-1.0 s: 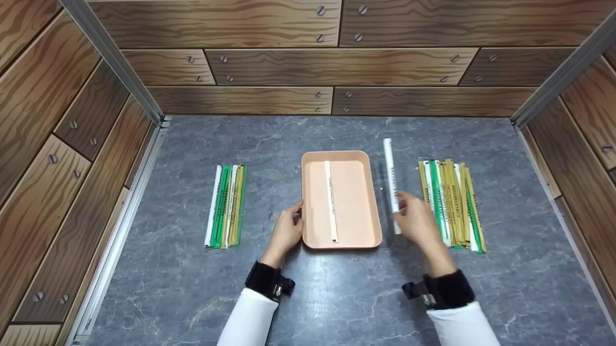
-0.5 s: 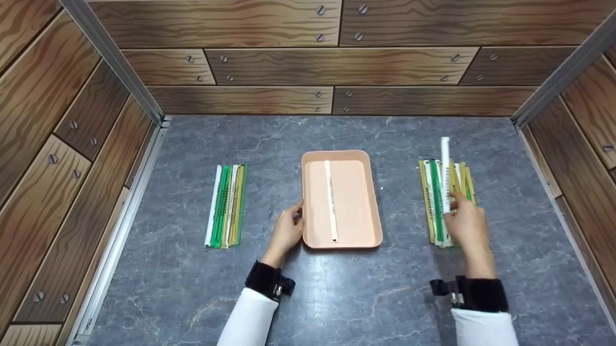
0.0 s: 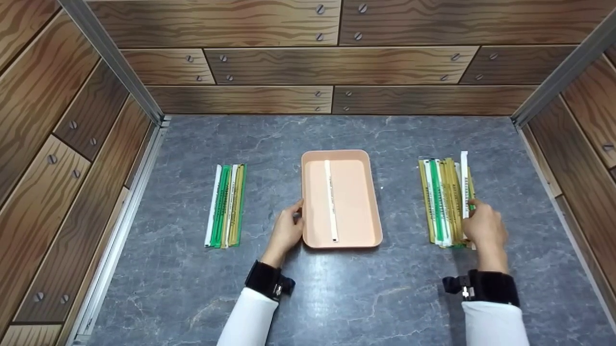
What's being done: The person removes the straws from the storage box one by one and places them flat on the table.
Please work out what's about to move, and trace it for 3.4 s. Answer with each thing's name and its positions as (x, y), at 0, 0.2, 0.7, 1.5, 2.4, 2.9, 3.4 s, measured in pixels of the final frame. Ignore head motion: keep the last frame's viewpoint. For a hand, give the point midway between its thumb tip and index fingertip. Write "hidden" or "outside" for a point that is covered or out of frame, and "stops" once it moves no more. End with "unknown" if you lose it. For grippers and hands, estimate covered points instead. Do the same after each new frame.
white paper-wrapped straw: (465, 195) (468, 201) (474, 205) stops
white paper-wrapped straw: (331, 201) (331, 201) (331, 201) (330, 200) (334, 197) (352, 193) hidden
right hand: (472, 214) (472, 213) (416, 205) (343, 224) (353, 221) (373, 215) unknown

